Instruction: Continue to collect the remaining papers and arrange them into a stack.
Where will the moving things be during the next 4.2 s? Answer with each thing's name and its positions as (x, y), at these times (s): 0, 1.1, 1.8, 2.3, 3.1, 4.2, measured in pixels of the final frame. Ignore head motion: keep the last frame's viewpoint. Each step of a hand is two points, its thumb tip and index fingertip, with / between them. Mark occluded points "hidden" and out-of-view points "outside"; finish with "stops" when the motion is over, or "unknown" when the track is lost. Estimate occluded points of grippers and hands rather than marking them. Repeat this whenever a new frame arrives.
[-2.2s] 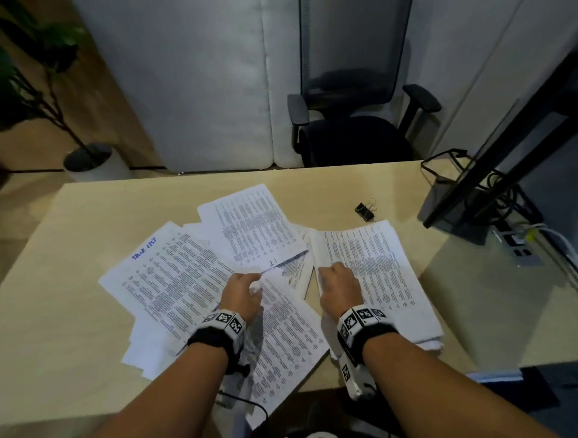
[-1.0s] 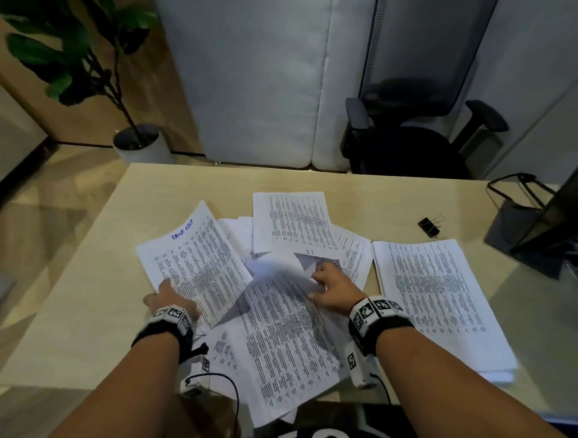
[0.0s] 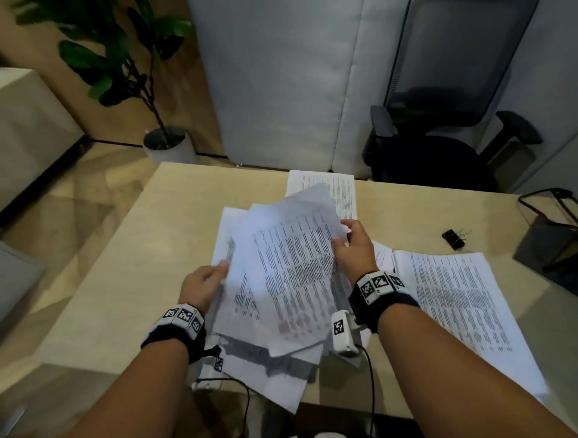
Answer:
printed sheets marked "IT": (330, 188) (319, 196) (293, 219) (267, 259) (279, 225) (318, 292)
loose printed table sheets: (289, 271) (266, 290) (265, 261) hidden hidden hidden
thin bunch of printed sheets: (381, 257) (381, 257) (381, 257) (381, 257) (381, 257) (247, 281)
left hand: (227, 266)/(226, 271) (226, 293)/(228, 279) (274, 281)/(256, 257) (246, 284)/(243, 272) (256, 241)/(241, 220) (239, 286)/(233, 284)
right hand: (336, 237)/(338, 223) (338, 258)/(336, 247) (293, 243)/(284, 230) (310, 242)/(320, 216) (323, 239)/(331, 215) (350, 293)/(348, 285)

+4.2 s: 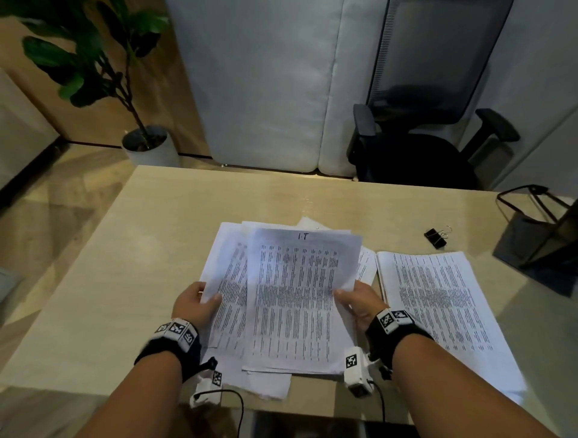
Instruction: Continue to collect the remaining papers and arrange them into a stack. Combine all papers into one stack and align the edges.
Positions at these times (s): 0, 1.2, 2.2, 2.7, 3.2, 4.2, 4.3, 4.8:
printed sheets marked "IT": (298, 300) (300, 325) (267, 297) (263, 237) (273, 249) (421, 309) (431, 315) (438, 323)
thin bunch of printed sheets: (228, 289) (228, 288) (302, 284) stops
left hand: (218, 295)/(213, 293) (230, 317)/(212, 299) (232, 289)/(228, 278) (237, 250)/(219, 222) (231, 263)/(227, 244) (382, 319)/(387, 298) (393, 324)/(397, 303) (400, 331)/(399, 309)
right hand: (333, 297)/(331, 289) (349, 307)/(337, 288) (312, 291)/(313, 281) (312, 242)/(315, 211) (319, 251)/(316, 232) (477, 319)/(473, 298) (487, 326)/(480, 304) (499, 335)/(498, 304)

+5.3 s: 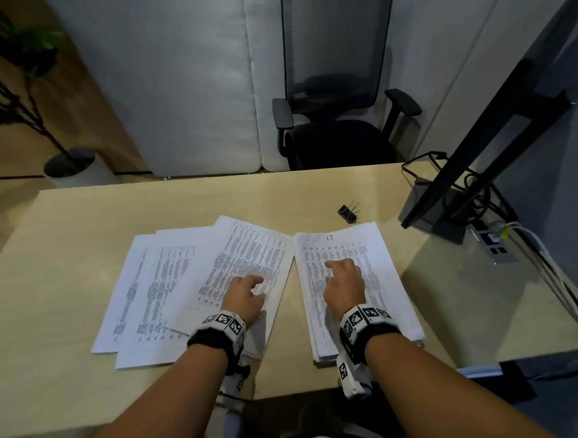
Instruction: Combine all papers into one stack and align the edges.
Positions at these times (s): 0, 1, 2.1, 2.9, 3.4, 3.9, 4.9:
thick stack of printed papers: (361, 291) (361, 291) (361, 291) (361, 291) (361, 291) (361, 291) (338, 292)
thin bunch of printed sheets: (226, 280) (221, 290) (210, 291) (181, 194) (197, 221) (229, 224) (337, 287)
left hand: (263, 292)/(261, 277) (178, 298)/(171, 284) (144, 312)/(147, 301) (126, 222)/(111, 209) (147, 227)/(132, 206) (185, 231)/(179, 221) (311, 274)/(304, 267)
right hand: (333, 279)/(326, 261) (252, 296)/(253, 269) (247, 282)/(247, 272) (217, 220)/(215, 195) (230, 213)/(232, 189) (275, 216)/(273, 215) (375, 276)/(383, 267)

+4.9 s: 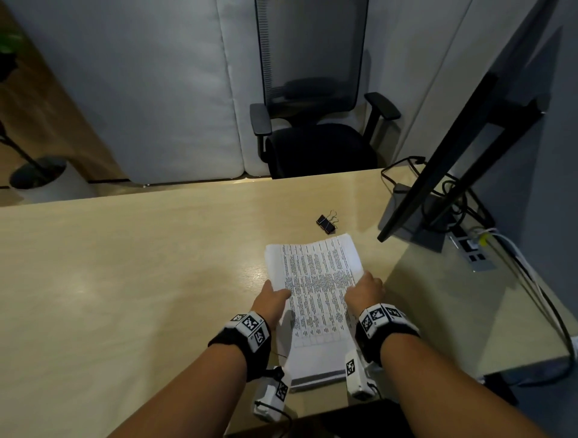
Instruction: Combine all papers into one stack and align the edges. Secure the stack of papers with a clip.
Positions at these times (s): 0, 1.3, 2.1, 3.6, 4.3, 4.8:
thick stack of printed papers: (316, 309) (152, 203) (180, 223) (181, 206) (234, 290) (239, 291)
left hand: (287, 292)/(280, 283) (119, 219)/(99, 195) (150, 225)/(128, 207) (142, 195)/(126, 178) (201, 271)/(189, 261) (200, 274)/(190, 264)
right hand: (354, 290)/(363, 279) (207, 212)/(212, 178) (222, 208)/(231, 176) (229, 178)/(231, 167) (280, 252)/(279, 247) (326, 221)/(337, 210)

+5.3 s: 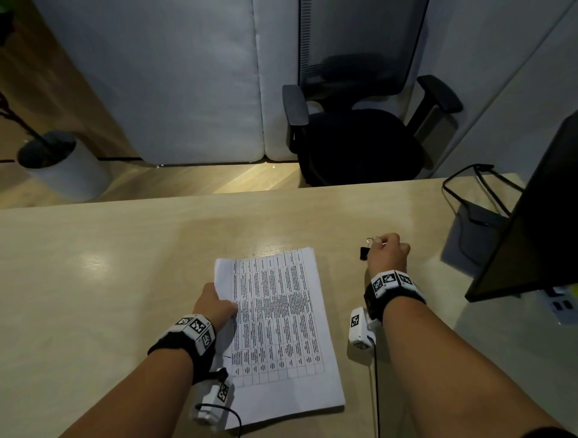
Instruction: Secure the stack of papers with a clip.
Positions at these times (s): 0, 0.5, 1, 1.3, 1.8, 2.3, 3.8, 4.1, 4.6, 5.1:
black binder clip: (366, 253) (288, 260) (264, 291) (260, 294) (248, 256) (237, 259) (241, 276) (245, 264) (244, 275) (247, 273)
thick stack of printed papers: (275, 331) (272, 334) (257, 351) stops
left hand: (232, 307)/(219, 292) (231, 309)/(218, 294) (217, 308)/(201, 262) (222, 290)/(225, 270) (219, 286)/(226, 273) (219, 286)/(228, 272) (233, 284)/(233, 274) stops
right hand: (379, 239)/(377, 244) (293, 239)/(294, 244) (258, 272)/(263, 281) (246, 275)/(250, 277) (264, 257)/(249, 245) (248, 264)/(243, 250) (251, 272)/(250, 260) (252, 260)/(252, 256) (249, 258)/(249, 260) (260, 264)/(253, 249)

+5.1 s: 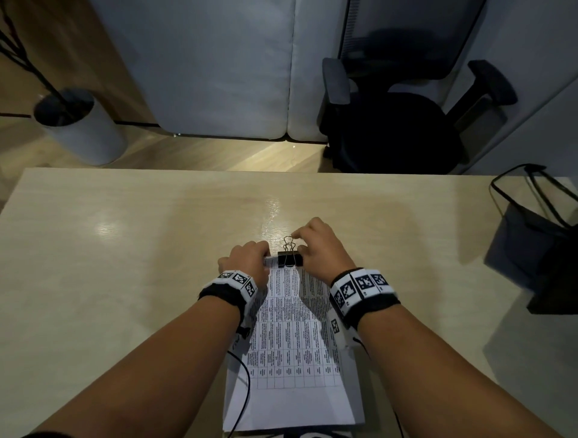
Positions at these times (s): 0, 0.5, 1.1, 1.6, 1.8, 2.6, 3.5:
black binder clip: (289, 259) (290, 258) (288, 266) (290, 253) (290, 252) (336, 261) (411, 284)
thick stack of printed papers: (291, 339) (290, 335) (292, 343) (289, 327) (290, 326) (329, 330) (406, 352)
left hand: (265, 265)/(266, 259) (267, 266)/(266, 256) (261, 273)/(266, 267) (261, 264)/(273, 231) (254, 283)/(268, 252) (299, 355)/(298, 296) (365, 372)/(368, 323)
right hand: (300, 250)/(293, 233) (311, 293)/(297, 289) (301, 273)/(284, 252) (315, 300)/(308, 284) (318, 312)/(307, 284) (356, 358)/(355, 299) (444, 372)/(428, 322)

